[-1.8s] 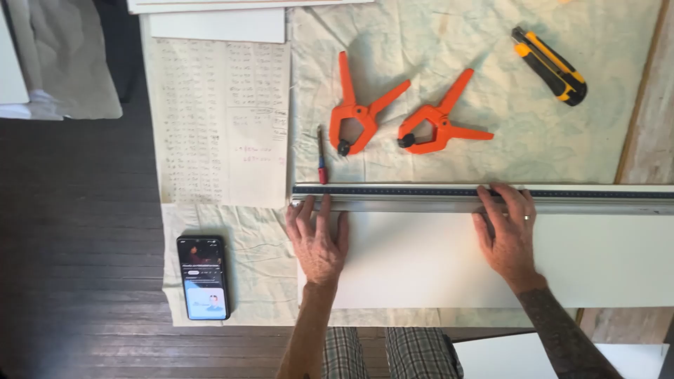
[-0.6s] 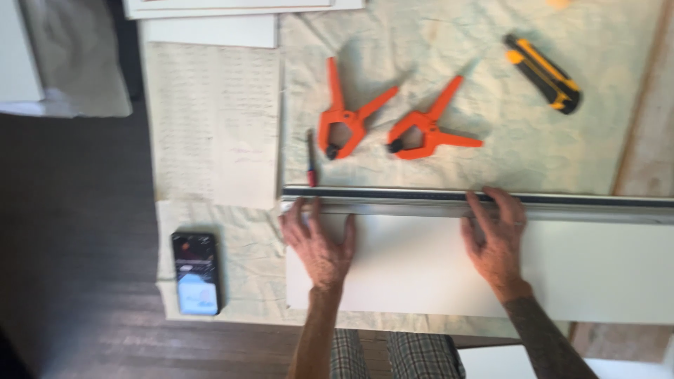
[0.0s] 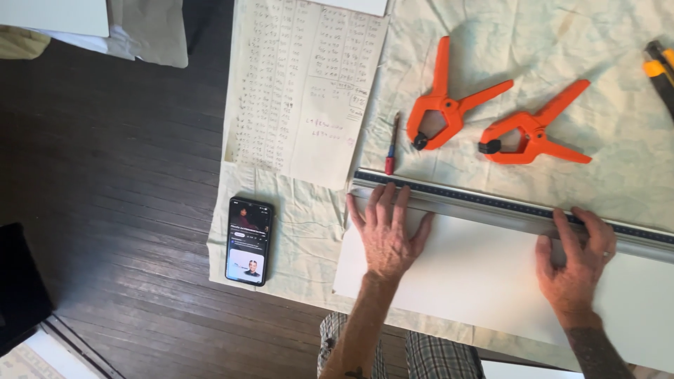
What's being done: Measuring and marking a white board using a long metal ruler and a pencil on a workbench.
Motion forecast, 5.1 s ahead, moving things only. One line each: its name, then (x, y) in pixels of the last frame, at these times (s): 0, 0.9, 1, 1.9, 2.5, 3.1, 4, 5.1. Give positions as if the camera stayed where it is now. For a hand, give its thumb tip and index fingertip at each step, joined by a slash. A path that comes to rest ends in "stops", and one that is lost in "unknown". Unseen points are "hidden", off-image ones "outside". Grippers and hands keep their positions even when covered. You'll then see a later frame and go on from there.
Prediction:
long metal ruler: (516, 215) (543, 218) (556, 221) (552, 221) (576, 223) (590, 225) stops
red and blue pencil: (393, 147) (393, 147) (393, 147) (393, 147) (395, 189) (592, 207) stops
left hand: (431, 212)/(407, 188) (441, 218)/(423, 192) (469, 246)/(481, 222) (497, 275)/(497, 243) (529, 266)/(509, 251) (519, 262)/(533, 227) stops
right hand: (548, 236)/(555, 214) (546, 235)/(554, 212) (542, 237)/(553, 212) (465, 207)/(454, 193) (406, 188)/(408, 191) (585, 202)/(577, 200) (570, 206)/(573, 201) (565, 206)/(571, 201)

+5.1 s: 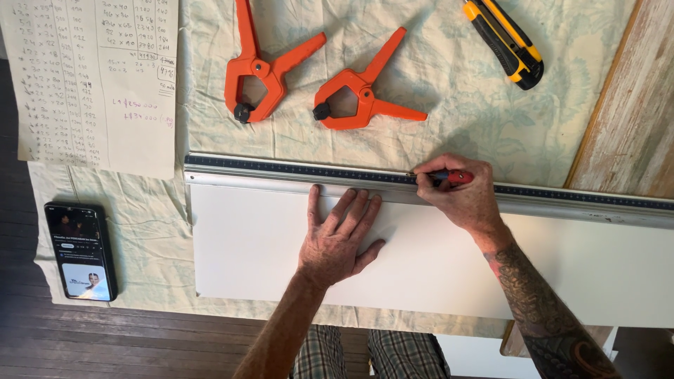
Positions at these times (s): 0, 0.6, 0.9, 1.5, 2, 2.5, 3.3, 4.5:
long metal ruler: (434, 189) (433, 190) (424, 192) (394, 219) (378, 241) (370, 253) (355, 261) (350, 259)
red and blue pencil: (443, 176) (466, 183) (476, 207) (471, 234) (473, 263) (456, 265) (458, 272) (457, 280)
left hand: (381, 238)/(383, 199) (381, 239)/(382, 200) (372, 229)/(371, 200) (317, 228)/(314, 203) (299, 238)/(302, 217) (280, 256)/(280, 241) (201, 253)/(179, 239) (208, 254)/(184, 246)
right hand: (415, 177)/(418, 170) (443, 179)/(437, 171) (450, 211)/(456, 199) (445, 239)/(454, 231) (446, 266)/(457, 256) (434, 269)/(442, 262) (435, 276)/(444, 261) (438, 267)/(443, 266)

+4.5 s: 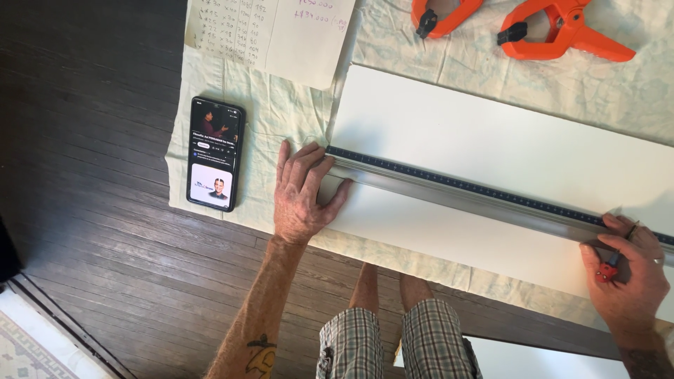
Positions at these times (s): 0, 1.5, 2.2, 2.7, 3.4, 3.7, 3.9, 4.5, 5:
long metal ruler: (505, 207) (572, 223) (556, 218) (553, 217) (550, 217) (551, 217) (551, 216) (491, 239) (472, 250)
red and blue pencil: (616, 255) (633, 222) (598, 214) (597, 212) (594, 212) (597, 209) (600, 210) (595, 276) (590, 289)
left hand: (348, 177)/(332, 161) (350, 178)/(339, 163) (350, 177)/(340, 162) (352, 178)/(340, 161) (352, 178)/(341, 159) (352, 178)/(340, 158) (353, 178)/(340, 158) (330, 207)/(320, 190) (325, 223)/(314, 203)
right hand: (588, 239)/(603, 236) (601, 209)/(594, 208) (566, 204)/(569, 204) (565, 203)/(569, 201) (557, 206)/(568, 201) (561, 204)/(568, 199) (567, 201)/(570, 195) (559, 272)/(572, 253) (553, 291)/(563, 272)

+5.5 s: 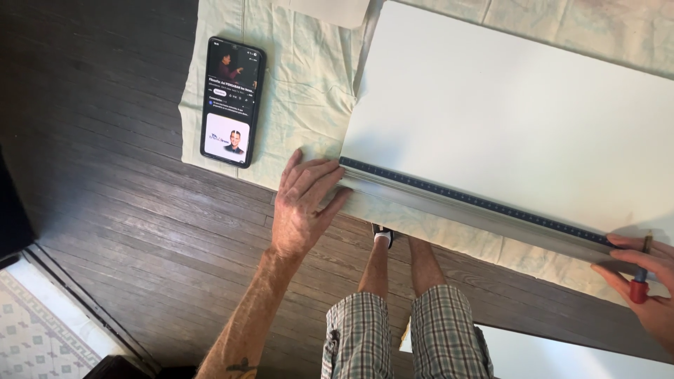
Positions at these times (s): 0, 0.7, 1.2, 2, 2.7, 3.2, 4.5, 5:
long metal ruler: (508, 222) (512, 226) (517, 227) (509, 225) (527, 228) (537, 232) (585, 240) (576, 240)
red and blue pencil: (642, 271) (636, 270) (629, 271) (623, 273) (621, 272) (619, 271) (625, 272) (632, 270)
left hand: (350, 187)/(342, 169) (347, 189)/(340, 172) (342, 187)/(338, 173) (340, 185)/(337, 171) (341, 186)/(339, 173) (341, 185)/(340, 173) (364, 194)/(362, 174) (505, 240)/(516, 230)
right hand: (598, 273)/(610, 252) (591, 270)/(609, 253) (586, 272)/(605, 256) (585, 269)/(599, 257) (587, 272)/(593, 259) (586, 267)/(595, 253) (590, 265)/(604, 252) (600, 259)/(600, 251)

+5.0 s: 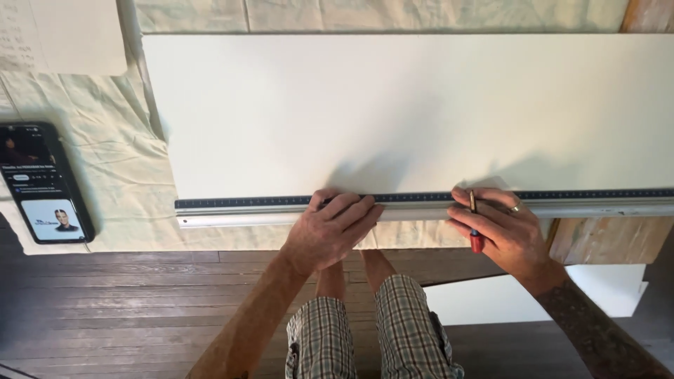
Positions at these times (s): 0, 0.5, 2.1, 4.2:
long metal ruler: (427, 206) (416, 204) (408, 206) (350, 227)
red and blue pencil: (474, 220) (456, 197) (444, 200) hidden
left hand: (372, 225)/(377, 213) (374, 224)/(379, 211) (373, 224)/(378, 209) (363, 232)/(368, 234)
right hand: (450, 218)/(445, 211) (426, 198)/(423, 189) (415, 197)/(415, 193) unknown

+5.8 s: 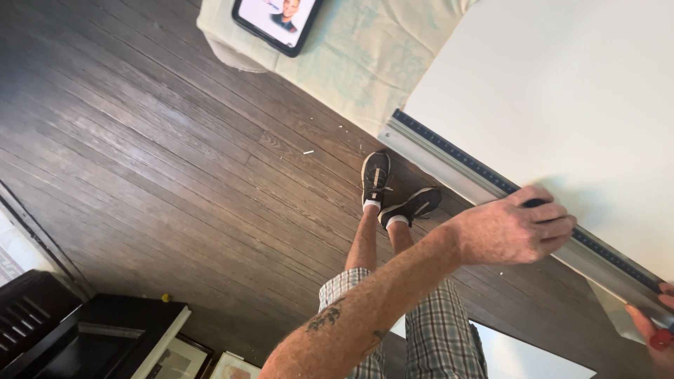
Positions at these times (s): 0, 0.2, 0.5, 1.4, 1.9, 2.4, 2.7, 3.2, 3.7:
long metal ruler: (542, 223) (537, 225) (564, 251) (544, 243) (534, 222) (547, 237) (581, 255) (603, 259) (605, 257)
red and blue pencil: hidden (665, 328) (669, 328) (654, 330) (665, 336) outside outside (642, 277) (640, 272)
left hand: (553, 226)/(558, 230) (538, 230)/(557, 231) (523, 236)/(560, 237) (513, 230)/(547, 233) (544, 227)/(552, 233) (534, 239)/(551, 240) (513, 233)/(559, 237) (550, 247)/(562, 234) (554, 245)/(568, 234)

